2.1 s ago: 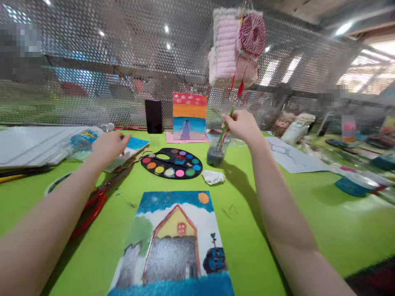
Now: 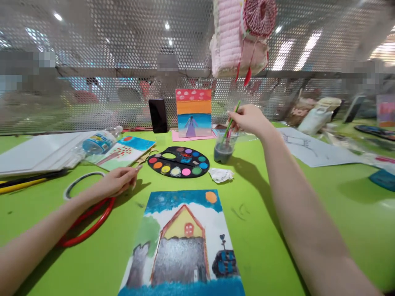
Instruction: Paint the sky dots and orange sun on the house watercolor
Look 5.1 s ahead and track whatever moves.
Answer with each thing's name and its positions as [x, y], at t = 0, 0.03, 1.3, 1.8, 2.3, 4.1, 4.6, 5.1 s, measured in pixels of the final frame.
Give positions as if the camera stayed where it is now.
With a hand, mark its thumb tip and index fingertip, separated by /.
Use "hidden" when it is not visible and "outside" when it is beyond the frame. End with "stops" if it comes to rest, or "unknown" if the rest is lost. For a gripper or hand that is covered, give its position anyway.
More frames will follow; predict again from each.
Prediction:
green paintbrush: [231, 123] [231, 122] hidden [232, 122] [231, 121] [255, 103] [258, 101] [262, 99]

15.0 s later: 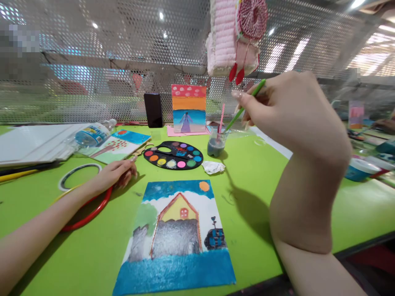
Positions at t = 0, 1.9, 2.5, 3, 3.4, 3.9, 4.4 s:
green paintbrush: [244, 106] [199, 116] [174, 133] [174, 138] stops
right hand: [238, 99]/[255, 122] [198, 107]/[199, 121] [170, 116]/[179, 134] [166, 125]/[177, 140] [165, 125]/[176, 139] [164, 126]/[174, 142] [165, 125]/[177, 140]

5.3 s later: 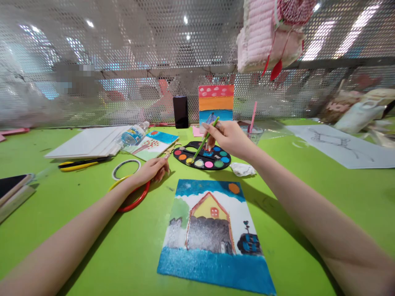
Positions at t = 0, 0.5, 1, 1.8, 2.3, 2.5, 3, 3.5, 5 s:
right hand: [200, 124]/[207, 141] [200, 124]/[207, 141] [199, 123]/[209, 140] [196, 128]/[203, 143] [196, 128]/[204, 142] [193, 131]/[203, 145] [193, 132]/[201, 144] [196, 129]/[207, 143] [196, 130]/[208, 143]

